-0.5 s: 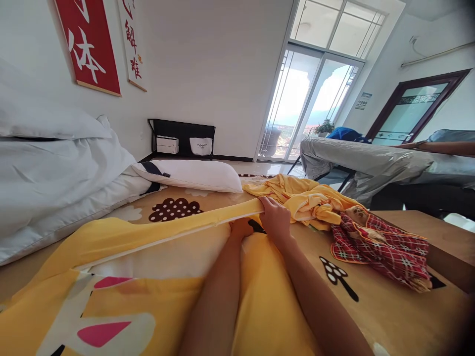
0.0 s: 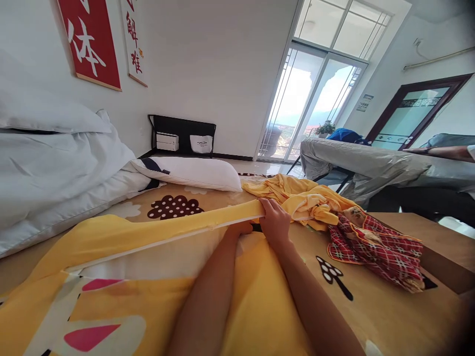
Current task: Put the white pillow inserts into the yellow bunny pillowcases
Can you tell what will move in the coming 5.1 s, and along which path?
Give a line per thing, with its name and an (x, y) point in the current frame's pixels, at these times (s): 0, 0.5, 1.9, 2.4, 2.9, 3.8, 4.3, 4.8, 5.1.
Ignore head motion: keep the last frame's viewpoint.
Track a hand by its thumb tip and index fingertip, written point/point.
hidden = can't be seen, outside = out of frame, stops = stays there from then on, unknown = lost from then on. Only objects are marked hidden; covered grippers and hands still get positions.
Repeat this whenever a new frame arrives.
yellow bunny pillowcase: (163, 300) (160, 289) (158, 314) (171, 304) (174, 285) (162, 316) (168, 306) (174, 292) (173, 286)
white pillow insert: (167, 260) hidden hidden (168, 264) (173, 257) (151, 280) (137, 282) (136, 282) (138, 274)
right hand: (265, 210)/(258, 202) (260, 213)/(254, 209) (265, 212)/(258, 201) (271, 217)/(258, 206) (269, 211)/(257, 204) (260, 229)/(252, 222) (267, 204)/(266, 211) unknown

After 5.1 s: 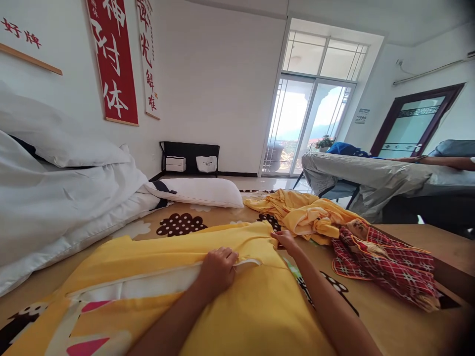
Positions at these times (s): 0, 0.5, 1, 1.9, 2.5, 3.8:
yellow bunny pillowcase: (178, 299) (178, 296) (184, 290) (192, 280) (185, 287) (181, 294)
left hand: (229, 266)/(236, 261) (230, 260)/(239, 258) (243, 244)/(230, 256) (242, 214)/(239, 213) (274, 209)/(263, 216) (267, 231)/(268, 224)
right hand: (269, 233)/(269, 235) (262, 226)/(260, 228) (259, 223)/(257, 223) (268, 213)/(262, 217) (281, 215)/(284, 227) (270, 213)/(270, 217)

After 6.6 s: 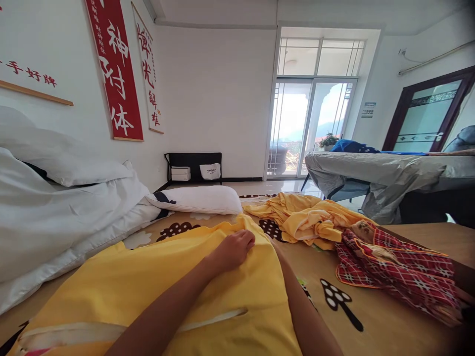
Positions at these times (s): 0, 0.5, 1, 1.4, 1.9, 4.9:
yellow bunny pillowcase: (163, 287) (166, 291) (170, 287) (182, 286) stops
left hand: (252, 243)/(252, 248) (265, 250)/(267, 253) (270, 259)/(270, 263) (249, 223)/(251, 226) (252, 231)/(250, 230) (251, 225)/(247, 232)

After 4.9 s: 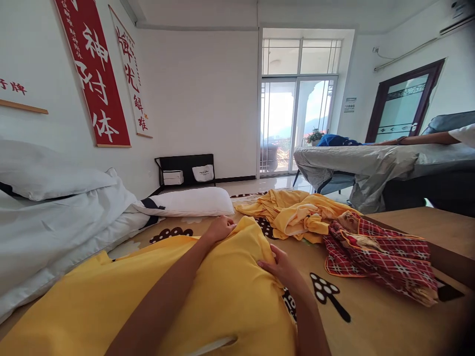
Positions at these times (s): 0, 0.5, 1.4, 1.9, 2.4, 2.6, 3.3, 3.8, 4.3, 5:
yellow bunny pillowcase: (163, 297) (158, 304) (162, 309) (166, 318) (160, 312) (162, 314) (155, 320) (166, 328) (163, 328) (160, 330)
left hand: (237, 225)/(234, 233) (248, 258)/(241, 237) (191, 238)/(181, 250) (183, 235)/(176, 246) (194, 339)/(191, 329) (187, 351)/outside (191, 350)/outside (178, 239)/(177, 242) (165, 236)/(162, 245) (164, 237)/(163, 244)
right hand: (256, 262)/(255, 249) (253, 265)/(254, 250) (243, 216)/(244, 218) (243, 223)/(249, 230) (232, 225)/(235, 226) (235, 216)/(237, 216) (235, 217)/(238, 217) (236, 217)/(241, 218) (235, 212)/(239, 210) (235, 201)/(238, 210)

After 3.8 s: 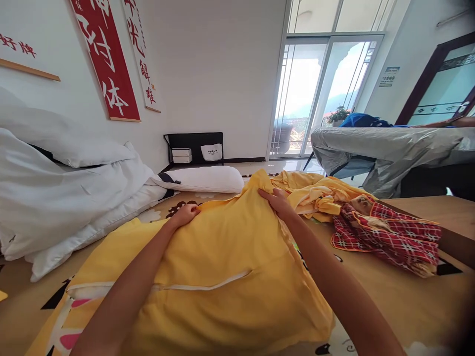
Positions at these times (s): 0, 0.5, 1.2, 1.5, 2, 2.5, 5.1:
yellow bunny pillowcase: (197, 272) (195, 271) (191, 273) (192, 275) (170, 276) (162, 279) (168, 268)
left hand: (200, 207)/(199, 210) (189, 205)/(186, 212) (187, 205)/(186, 211) (189, 206)/(188, 211) (177, 207)/(174, 214) (208, 226)/(214, 215) unknown
right hand: (256, 191)/(260, 192) (257, 186)/(259, 185) (255, 177)/(257, 186) (253, 194)/(259, 200) (243, 205)/(246, 200) (216, 269)/(210, 252) (291, 313)/(294, 327)

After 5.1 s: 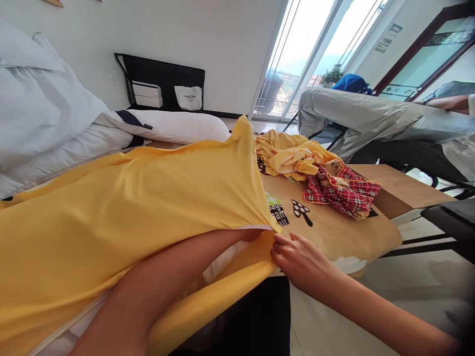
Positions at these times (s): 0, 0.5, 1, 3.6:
white pillow insert: hidden (215, 268) (200, 277) hidden

